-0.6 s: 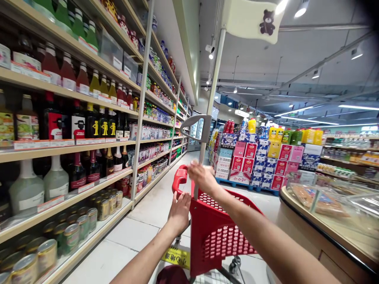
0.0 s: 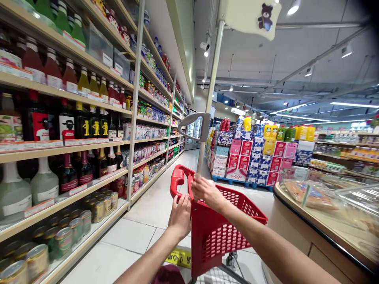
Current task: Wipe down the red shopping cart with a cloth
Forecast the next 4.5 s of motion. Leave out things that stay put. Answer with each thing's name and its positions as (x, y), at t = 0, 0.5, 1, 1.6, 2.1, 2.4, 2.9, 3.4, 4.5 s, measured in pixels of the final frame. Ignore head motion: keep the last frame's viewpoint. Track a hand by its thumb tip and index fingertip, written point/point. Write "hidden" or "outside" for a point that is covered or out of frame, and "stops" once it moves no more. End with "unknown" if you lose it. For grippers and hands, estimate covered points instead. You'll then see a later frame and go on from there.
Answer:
red shopping cart: (218, 221) (223, 215) (223, 219) (224, 218) (219, 214) (217, 211) (212, 216) (212, 217) (219, 220)
white cloth: (196, 181) (220, 182) (248, 210) (223, 198) (238, 197) (213, 189) (231, 197) (228, 200) (225, 195)
left hand: (191, 218)/(191, 199) (212, 213)/(214, 200) (236, 210)/(232, 197) (223, 209)/(224, 195) (238, 204)/(240, 196) (213, 192)/(217, 187) (221, 195)/(225, 192) (229, 203)/(229, 196) (223, 194)/(226, 194)
right hand: (197, 187)/(190, 183) (222, 182)/(216, 175) (257, 217)/(247, 205) (233, 204)/(225, 194) (245, 190)/(245, 181) (242, 190)/(244, 182) (242, 205)/(240, 195) (244, 209)/(240, 199) (244, 208)/(243, 197)

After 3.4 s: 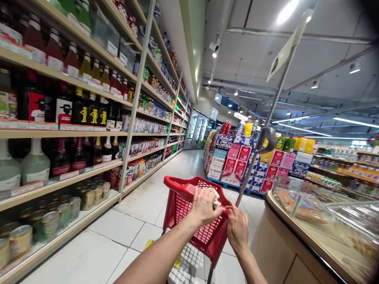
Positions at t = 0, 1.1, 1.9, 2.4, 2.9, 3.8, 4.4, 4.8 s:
red shopping cart: (197, 217) (204, 220) (206, 220) (206, 219) (206, 216) stops
white cloth: (216, 201) (213, 196) (224, 203) (216, 197) (194, 186) (215, 199) (193, 186) (194, 185)
left hand: (216, 204)/(217, 197) (211, 195)/(214, 195) (217, 200)/(221, 200) (212, 197)/(218, 197) (201, 190)/(204, 188) (208, 198)/(213, 196) (197, 190)/(201, 187) (190, 186)/(194, 182)

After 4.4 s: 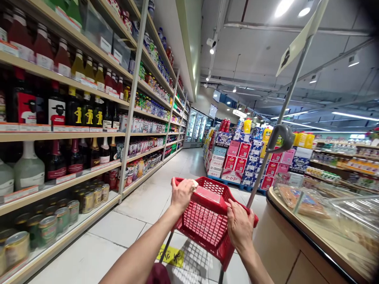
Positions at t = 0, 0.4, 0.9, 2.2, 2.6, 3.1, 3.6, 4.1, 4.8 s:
red shopping cart: (205, 217) (205, 217) (209, 216) (200, 210) (200, 211) (201, 210) (201, 212) (201, 215) (207, 215)
white cloth: (193, 185) (194, 185) (216, 197) (206, 205) (207, 206) (202, 205) (205, 211) (186, 206) (188, 207)
left hand: (197, 190)/(202, 186) (191, 186)/(194, 182) (213, 197)/(219, 197) (208, 211)/(212, 207) (211, 210)/(215, 207) (202, 208)/(206, 205) (198, 215)/(203, 211) (180, 210)/(186, 206) (183, 209)/(188, 206)
right hand: (228, 210)/(227, 200) (226, 208)/(224, 201) (239, 206)/(233, 203) (247, 220)/(240, 213) (256, 220)/(252, 213) (238, 217)/(235, 210) (224, 218)/(221, 212) (225, 227)/(221, 216) (235, 225)/(229, 216)

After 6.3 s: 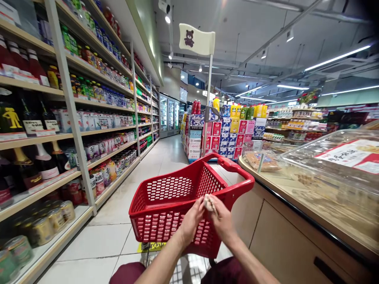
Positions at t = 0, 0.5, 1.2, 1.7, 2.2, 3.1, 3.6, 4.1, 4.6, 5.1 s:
white cloth: (208, 204) (207, 198) (211, 217) (226, 214) (246, 179) (218, 230) (243, 214) (233, 184) (203, 211) (155, 227)
left hand: (198, 200)/(206, 196) (195, 207)/(194, 197) (210, 216)/(207, 208) (222, 228)/(220, 210) (213, 225)/(209, 217) (218, 221)/(218, 220) (221, 240)/(218, 213) (195, 234)/(200, 219) (175, 238)/(182, 219) (134, 245)/(139, 226)
right hand: (214, 205)/(211, 192) (204, 205)/(199, 196) (219, 218)/(217, 211) (223, 216)/(220, 209) (245, 196)/(238, 187) (225, 218)/(225, 218) (241, 210)/(243, 197) (233, 208)/(224, 202) (207, 222)/(199, 219) (154, 239)/(148, 236)

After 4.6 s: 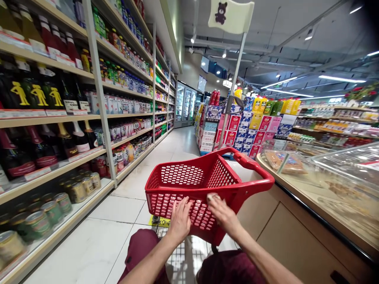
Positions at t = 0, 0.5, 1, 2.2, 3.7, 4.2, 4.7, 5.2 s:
red shopping cart: (198, 192) (195, 195) (194, 192) (198, 188) (213, 169) (196, 174) (199, 174) (200, 176)
white cloth: (213, 199) (166, 204) (163, 187) (211, 195) (249, 165) (226, 176) (251, 171) (234, 172)
left hand: (184, 217)/(192, 203) (148, 216)/(153, 201) (145, 218)/(149, 203) (187, 212)/(194, 198) (204, 187)/(205, 175) (196, 193)/(199, 180) (196, 196)/(200, 180) (198, 195)/(202, 179)
right hand: (216, 209)/(208, 206) (165, 214)/(159, 211) (162, 209)/(156, 206) (212, 209)/(205, 205) (244, 171)/(241, 168) (235, 180)/(228, 172) (240, 174)/(238, 168) (239, 175)/(235, 170)

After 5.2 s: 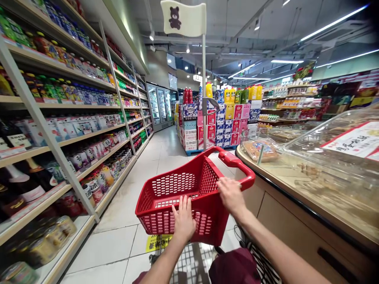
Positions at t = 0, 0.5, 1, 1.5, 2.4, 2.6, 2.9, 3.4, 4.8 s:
red shopping cart: (187, 201) (188, 199) (187, 199) (190, 198) (190, 198) (190, 198) (191, 198) (189, 193) (192, 198)
white cloth: (220, 184) (214, 190) (238, 177) (219, 186) (222, 185) (223, 187) (229, 184) (214, 192) (174, 206)
left hand: (190, 219)/(190, 198) (191, 220)/(191, 198) (193, 219)/(191, 198) (193, 221)/(190, 199) (193, 221)/(191, 200) (193, 221)/(190, 200) (193, 221)/(191, 201) (213, 197)/(212, 187) (165, 215)/(170, 203)
right hand: (226, 186)/(221, 180) (222, 190)/(217, 184) (232, 185)/(230, 177) (224, 190)/(220, 181) (228, 191)/(222, 182) (228, 191)/(222, 182) (227, 190)/(223, 179) (213, 194)/(212, 180) (202, 205)/(199, 199)

